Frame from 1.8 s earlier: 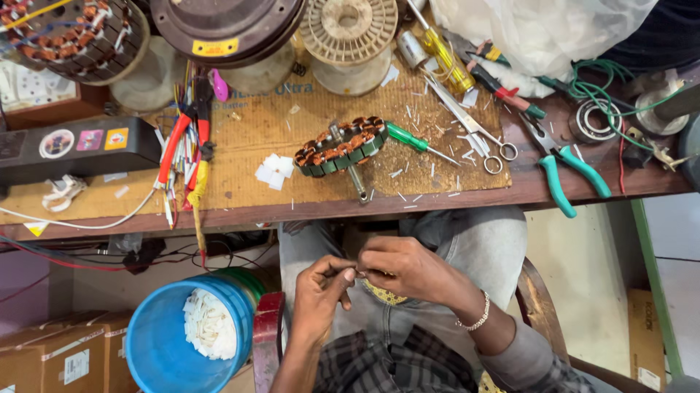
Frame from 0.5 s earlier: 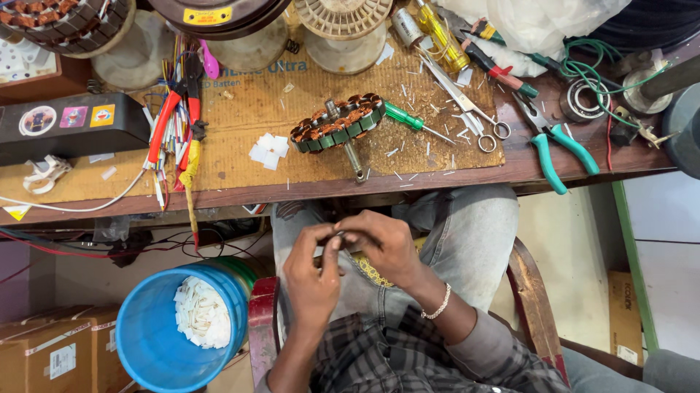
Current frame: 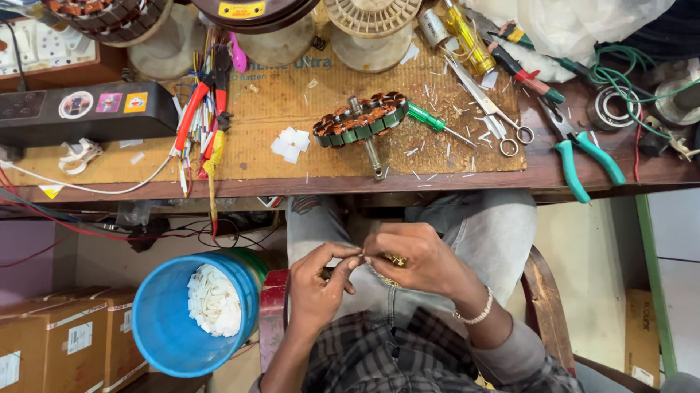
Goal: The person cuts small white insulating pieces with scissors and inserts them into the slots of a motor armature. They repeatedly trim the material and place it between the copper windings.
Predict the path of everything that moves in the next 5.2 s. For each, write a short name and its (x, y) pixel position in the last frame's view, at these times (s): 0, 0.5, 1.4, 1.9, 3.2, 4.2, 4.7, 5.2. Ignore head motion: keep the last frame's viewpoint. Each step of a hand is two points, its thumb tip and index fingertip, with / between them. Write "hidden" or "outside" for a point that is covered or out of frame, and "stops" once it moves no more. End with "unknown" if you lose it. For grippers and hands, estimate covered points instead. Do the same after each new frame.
green motor armature with copper windings: (361, 121) (361, 121) (361, 121) (361, 121) (370, 136) (368, 139) (378, 144) (385, 144)
small white insulating piece: (362, 257) (359, 263) (369, 259) (398, 275) (395, 144) (386, 151) (392, 152) (392, 149)
left hand: (357, 257)/(358, 252) (354, 261)/(356, 261) (362, 260)/(363, 256) (392, 287)/(388, 273) (374, 145)/(382, 114) (373, 158)/(373, 115) (379, 158)/(383, 127) (382, 158)/(386, 124)
right hand: (371, 262)/(373, 254) (365, 266)/(370, 255) (371, 263)/(376, 251) (407, 271)/(409, 269) (399, 139)/(404, 145) (392, 149)/(399, 150) stops

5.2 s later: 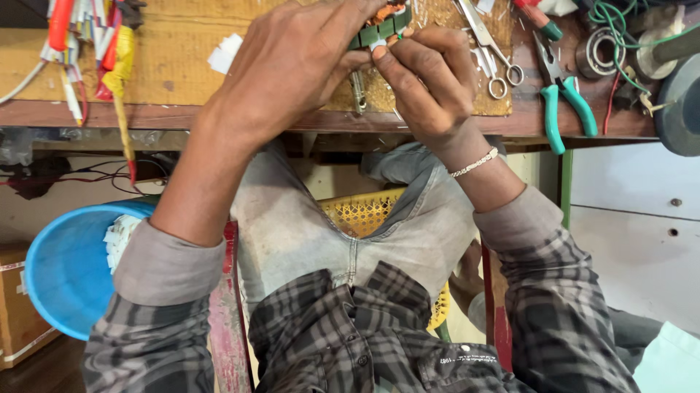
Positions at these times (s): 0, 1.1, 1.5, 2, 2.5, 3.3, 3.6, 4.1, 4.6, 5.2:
green motor armature with copper windings: (375, 24) outside outside outside stops
steel scissors: (480, 33) (480, 33) (480, 33) (480, 33) (505, 11) (528, 52) (566, 114) (332, 181) (332, 185) (435, 151)
small white insulating piece: (377, 45) (360, 37) (358, 38) hidden hidden hidden hidden hidden hidden hidden
small white insulating piece: hidden hidden hidden hidden (210, 121) (167, 105) (238, 136) (305, 152) (299, 152) (322, 153)
left hand: (362, 59)/(374, 0) (362, 37)/outside (357, 38)/outside (295, 92)/(254, 32) (238, 124)/(217, 77) (165, 117)/(137, 101) (227, 133)/(225, 119) (295, 146)/(299, 141) (290, 146)/(293, 144) (306, 149)/(314, 143)
right hand: (382, 50)/(383, 50) (357, 43)/outside (360, 37)/(366, 0) (485, 1)/outside (554, 46)/(559, 33) (527, 120)/(563, 68) (494, 164)/(498, 132) (353, 260)/(328, 223) (352, 256)/(333, 226) (358, 198)/(365, 154)

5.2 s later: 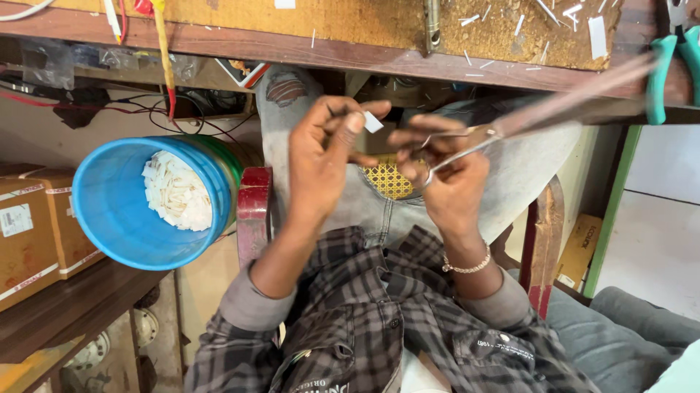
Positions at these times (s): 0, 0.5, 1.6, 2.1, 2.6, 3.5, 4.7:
steel scissors: (498, 129) (488, 87) (377, 161) (630, 56) (610, 0) outside outside
small white insulating piece: (372, 122) (406, 143) (355, 125) (333, 126) (339, 148) (367, 154) (371, 131)
left hand: (357, 115)/(364, 111) (396, 143)/(398, 124) (350, 119)/(353, 120) (328, 127)/(329, 125) (335, 152)/(330, 148) (361, 158)/(359, 159) (374, 142)/(367, 133)
right hand: (405, 172)/(416, 128) (419, 146)/(426, 114) (391, 241)/(379, 212) (559, 124)/(626, 75) (634, 34)/(658, 15) (374, 158)/(379, 144) (386, 122)/(386, 120)

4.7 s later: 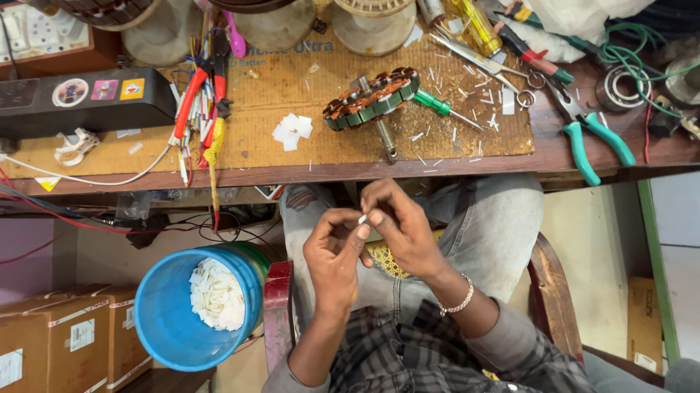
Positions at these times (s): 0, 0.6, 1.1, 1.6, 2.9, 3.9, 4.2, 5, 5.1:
green motor armature with copper windings: (371, 99) (371, 99) (371, 99) (371, 99) (371, 99) (390, 94) (392, 92) (387, 115) (388, 111)
small white insulating piece: (362, 218) (358, 228) (360, 243) (359, 245) (402, 225) (409, 99) (409, 99) (396, 124) (399, 122)
left hand: (367, 226)/(360, 219) (353, 232)/(347, 229) (355, 247)/(355, 245) (346, 251)/(348, 243) (397, 244)/(387, 214) (392, 107)/(395, 70) (393, 107)/(397, 75) (387, 133)/(396, 96) (392, 128)/(395, 91)
right hand: (371, 212)/(371, 209) (365, 229)/(365, 218) (362, 250)/(372, 246) (366, 247)/(367, 236) (408, 220)/(406, 215) (423, 95)/(423, 98) (428, 100)/(425, 98) (419, 125)/(417, 124) (421, 126)/(417, 125)

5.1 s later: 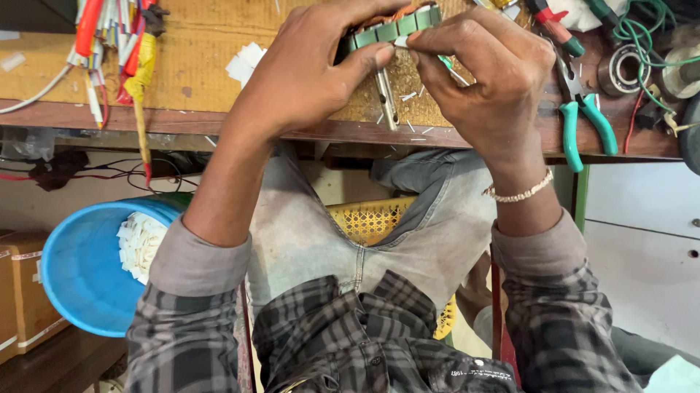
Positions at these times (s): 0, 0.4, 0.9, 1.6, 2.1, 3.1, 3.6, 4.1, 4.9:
green motor armature with copper windings: (385, 27) (394, 30) (386, 11) (388, 60) (377, 57) (373, 32) (374, 25) stops
steel scissors: (507, 11) (507, 11) (507, 11) (507, 11) (507, 11) (507, 11) (507, 11) outside (533, 53)
small white insulating piece: (400, 42) (408, 41) (398, 25) (390, 82) (386, 80) (388, 62) (377, 43) hidden hidden
small white insulating piece: hidden hidden hidden hidden hidden hidden hidden (230, 31) (236, 54)
left hand: (386, 54)/(395, 1) (396, 54)/(392, 12) (388, 36)/outside (380, 87)/(391, 32) (391, 89)/(365, 32) (391, 67)/(362, 28) (366, 95)/(321, 29) (271, 120)/(227, 46) (223, 70)/(225, 62)
right hand: (426, 53)/(424, 49) (425, 49)/(421, 40) (414, 38)/(412, 25) (390, 67)/(407, 43) (382, 85)/(395, 35) (385, 61)/(395, 25) (508, 45)/(519, 15) (558, 55)/(564, 33) (549, 95)/(564, 65)

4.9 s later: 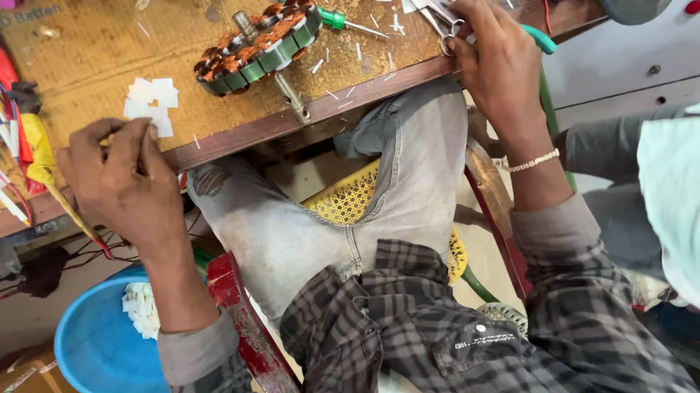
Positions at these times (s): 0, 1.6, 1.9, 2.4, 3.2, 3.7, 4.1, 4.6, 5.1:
steel scissors: (429, 7) (503, 71) (340, 196) (301, 223) (306, 222) (344, 159) (304, 206) (307, 223) (309, 227)
small white insulating piece: (151, 128) (173, 186) (236, 202) (245, 215) (247, 208) (262, 208) (245, 210) (251, 219) (249, 225)
left hand: (145, 147)/(143, 141) (168, 195)/(159, 190) (225, 206)/(223, 201) (237, 211)/(240, 210) (238, 203)/(242, 205) (260, 214)/(255, 214) (245, 217)/(227, 204) (242, 217)/(242, 215) (238, 222)/(241, 220)
right hand: (459, 41)/(459, 9) (475, 116)/(480, 99) (373, 258)/(350, 232) (342, 280)/(313, 259) (341, 268)/(331, 256) (304, 227)/(298, 190) (327, 269)/(305, 239) (347, 284)/(329, 263) (348, 280)/(337, 265)

